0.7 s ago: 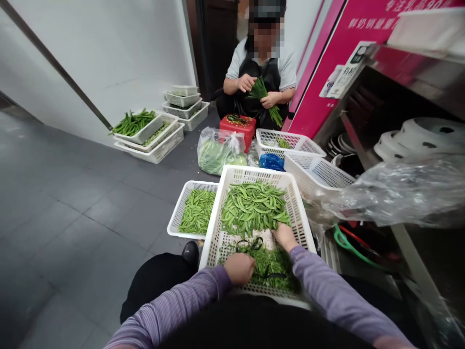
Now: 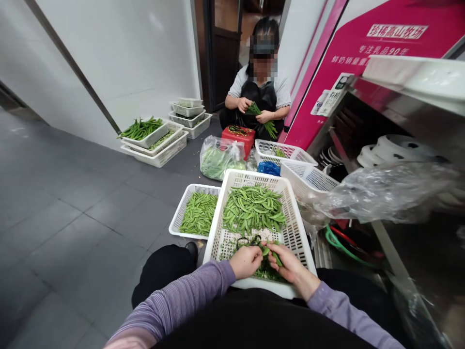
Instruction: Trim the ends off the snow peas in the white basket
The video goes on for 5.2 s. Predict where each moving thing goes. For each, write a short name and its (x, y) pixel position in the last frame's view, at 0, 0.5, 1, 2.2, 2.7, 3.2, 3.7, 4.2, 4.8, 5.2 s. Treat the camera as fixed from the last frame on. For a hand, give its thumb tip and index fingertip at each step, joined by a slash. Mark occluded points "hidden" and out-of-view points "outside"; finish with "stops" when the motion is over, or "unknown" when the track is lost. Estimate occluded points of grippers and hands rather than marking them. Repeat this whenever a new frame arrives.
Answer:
handful of green snow peas: (273, 256) (276, 269) (276, 265) hidden (269, 237) (265, 244) (272, 250) (268, 240) (268, 249) (279, 241)
left hand: (261, 257)/(262, 260) (243, 247)/(241, 248) (260, 272)/(260, 271) (253, 254)/(254, 255) (260, 237)/(259, 238) (249, 233)/(247, 235) (262, 255)/(260, 258) (256, 239)/(257, 247) (252, 256)/(250, 261) (264, 251)/(267, 255)
right hand: (267, 245)/(265, 244) (270, 270)/(262, 267) (270, 268)/(268, 272) (280, 218)/(279, 219) (263, 243)/(263, 240) (260, 240)/(263, 242) (264, 235)/(267, 240) (263, 241)/(263, 239) (262, 248)/(262, 248) (270, 237)/(271, 235)

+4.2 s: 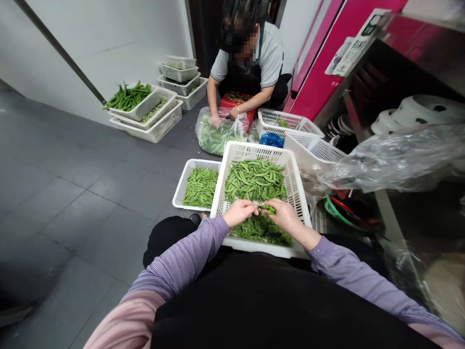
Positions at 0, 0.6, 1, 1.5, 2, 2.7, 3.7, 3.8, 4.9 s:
handful of green snow peas: (268, 209) (268, 218) (279, 210) (281, 218) (284, 203) (266, 218) (286, 228) (284, 229) (284, 207)
left hand: (257, 209)/(258, 216) (252, 224)/(250, 229) (264, 219)/(267, 223) (263, 230)/(260, 238) (254, 225)/(254, 228) (258, 210)/(259, 216) (237, 210)/(237, 207) (251, 221)/(255, 208) (255, 229)/(253, 233)
right hand: (263, 211)/(263, 209) (263, 216)/(262, 217) (271, 207)/(271, 205) (278, 204)/(272, 214) (281, 194)/(281, 197) (257, 213)/(256, 214) (275, 221)/(271, 220) (274, 223)/(271, 223) (286, 192)/(285, 197)

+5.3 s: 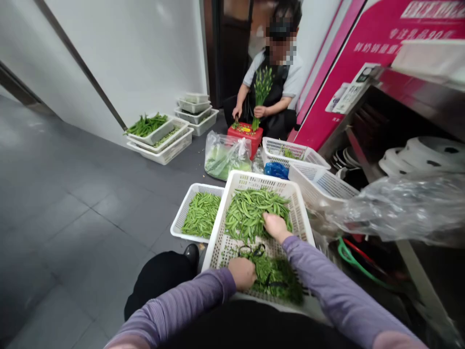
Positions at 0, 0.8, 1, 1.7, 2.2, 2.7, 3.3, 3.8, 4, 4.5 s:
handful of green snow peas: (285, 258) (271, 267) (270, 268) (266, 271) (295, 258) (270, 275) (307, 235) (294, 248) (288, 253) (273, 268)
left hand: (255, 276)/(250, 276) (264, 257)/(264, 259) (265, 260)/(262, 264) (261, 264)/(259, 268) unknown
right hand: (266, 220)/(266, 219) (263, 270)/(263, 267) (261, 270)/(262, 267) (267, 271)/(265, 272) (283, 255)/(285, 252) (279, 278)/(270, 275) (300, 220)/(297, 224) (284, 233)/(282, 237) (284, 234)/(282, 236) (273, 271)/(267, 267)

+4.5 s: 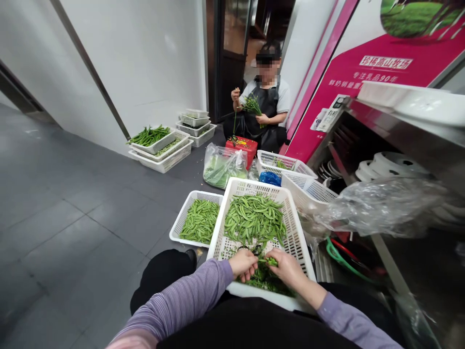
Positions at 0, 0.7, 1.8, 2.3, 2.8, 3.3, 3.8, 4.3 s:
handful of green snow peas: (270, 261) (287, 251) (301, 232) hidden hidden hidden (275, 249) (275, 256)
left hand: (259, 260)/(258, 269) (259, 263)/(259, 251) (252, 273)/(258, 266) (256, 274)/(257, 275) (261, 267)/(261, 271) (256, 263)/(257, 268) (265, 247)/(266, 256) (259, 263)/(260, 269)
right hand: (270, 264)/(265, 261) (280, 239)/(281, 238) (295, 217)/(292, 222) (279, 226)/(277, 226) (288, 222)/(286, 220) (278, 229)/(277, 232) (272, 254)/(268, 251) (267, 257)/(268, 253)

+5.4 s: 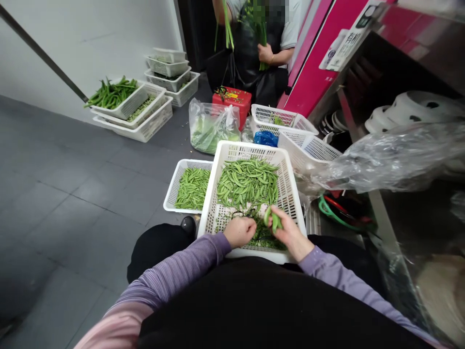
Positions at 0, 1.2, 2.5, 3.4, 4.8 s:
handful of green snow peas: (272, 219) (257, 222) (259, 217) (262, 203) hidden
left hand: (254, 226)/(252, 232) (253, 216)/(248, 217) (251, 220)/(249, 222) (245, 220)/(245, 225) (252, 229)/(251, 235)
right hand: (274, 205)/(274, 210) (258, 224)/(255, 220) (251, 226)/(253, 225) (262, 207)/(260, 203) unknown

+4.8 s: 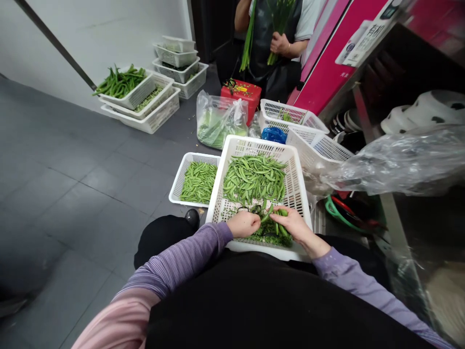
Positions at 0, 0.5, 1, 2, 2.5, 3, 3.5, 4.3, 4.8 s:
handful of green snow peas: hidden (267, 215) (266, 218) (262, 182) (204, 159) hidden hidden hidden hidden
single green snow pea pod: hidden hidden hidden hidden hidden hidden (265, 215) (276, 212) (262, 218)
left hand: (258, 224)/(257, 230) (256, 219)/(255, 225) (258, 222)/(255, 227) (245, 231)/(246, 229) (248, 234)/(247, 234) (253, 233)/(247, 235) (262, 212)/(262, 219) (251, 227)/(257, 217) (259, 224)/(253, 227)

